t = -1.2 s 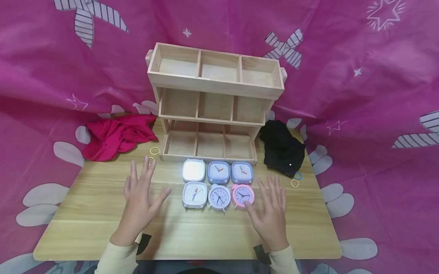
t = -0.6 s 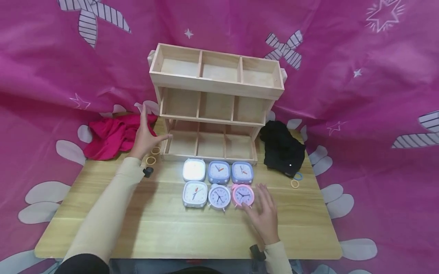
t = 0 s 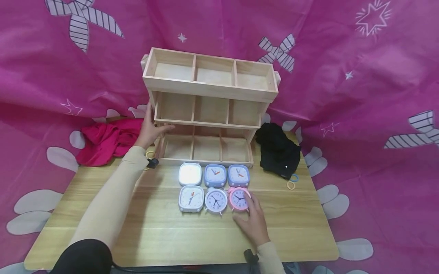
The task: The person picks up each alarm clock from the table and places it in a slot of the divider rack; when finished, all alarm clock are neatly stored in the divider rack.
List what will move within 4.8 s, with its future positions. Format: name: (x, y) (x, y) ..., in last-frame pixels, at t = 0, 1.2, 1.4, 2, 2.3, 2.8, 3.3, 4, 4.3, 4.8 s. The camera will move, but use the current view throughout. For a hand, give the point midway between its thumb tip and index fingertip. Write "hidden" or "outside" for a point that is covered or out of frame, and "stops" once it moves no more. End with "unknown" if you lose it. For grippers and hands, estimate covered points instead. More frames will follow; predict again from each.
round pink alarm clock: (239, 199) (248, 211) (256, 205) (241, 158) (234, 149) stops
right hand: (234, 205) (242, 214) (250, 209) (236, 161) (228, 150) (225, 154) (227, 154) (219, 194) (215, 203) (209, 204)

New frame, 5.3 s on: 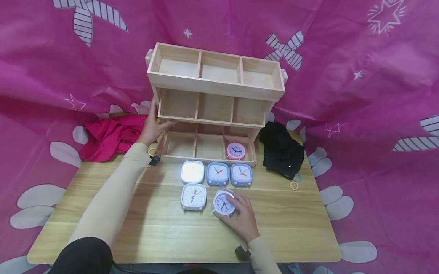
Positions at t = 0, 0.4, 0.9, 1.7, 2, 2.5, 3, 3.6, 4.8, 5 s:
round lavender alarm clock: (224, 203) (238, 184) (218, 149) (204, 146) (205, 147) stops
square white alarm clock: (193, 196) (193, 196) (193, 196) (193, 196) (193, 196) (193, 196) (193, 196) (193, 197) (184, 191) (182, 154)
right hand: (217, 206) (232, 189) (212, 153) (199, 150) (199, 151) (200, 153) (197, 186) (188, 203) (179, 194) (177, 161)

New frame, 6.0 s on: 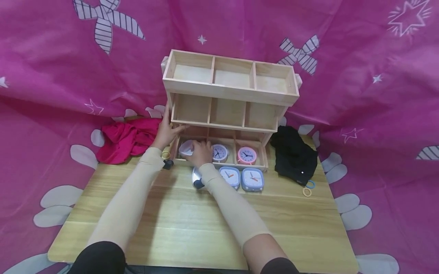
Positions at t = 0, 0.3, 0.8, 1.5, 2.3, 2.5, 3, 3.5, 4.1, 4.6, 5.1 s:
square blue alarm clock: (252, 180) (252, 180) (252, 180) (253, 179) (253, 186) (256, 188) (270, 145) (261, 117) stops
right hand: (183, 154) (185, 155) (211, 162) (244, 181) (247, 189) (249, 190) (264, 151) (254, 119) (253, 114) (251, 118) (252, 133)

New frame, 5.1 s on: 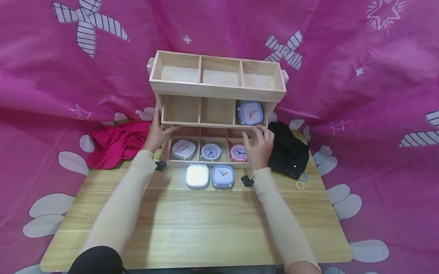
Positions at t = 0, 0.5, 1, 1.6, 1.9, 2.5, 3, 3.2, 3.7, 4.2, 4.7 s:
square blue alarm clock: (222, 176) (222, 176) (221, 176) (222, 184) (225, 182) (223, 117) (216, 110) stops
right hand: (243, 131) (221, 173) (216, 181) (217, 189) (220, 185) (216, 122) (208, 113) (208, 113) (209, 115) (204, 164) (197, 178)

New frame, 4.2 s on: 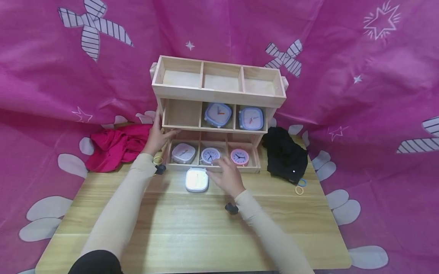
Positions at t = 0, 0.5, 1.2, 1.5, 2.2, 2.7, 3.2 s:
square white alarm clock: (197, 180) (197, 181) (190, 187) (186, 191) (183, 136) (178, 110) (178, 111)
right hand: (204, 168) (196, 182) (185, 188) (183, 193) (180, 139) (174, 116) (174, 119)

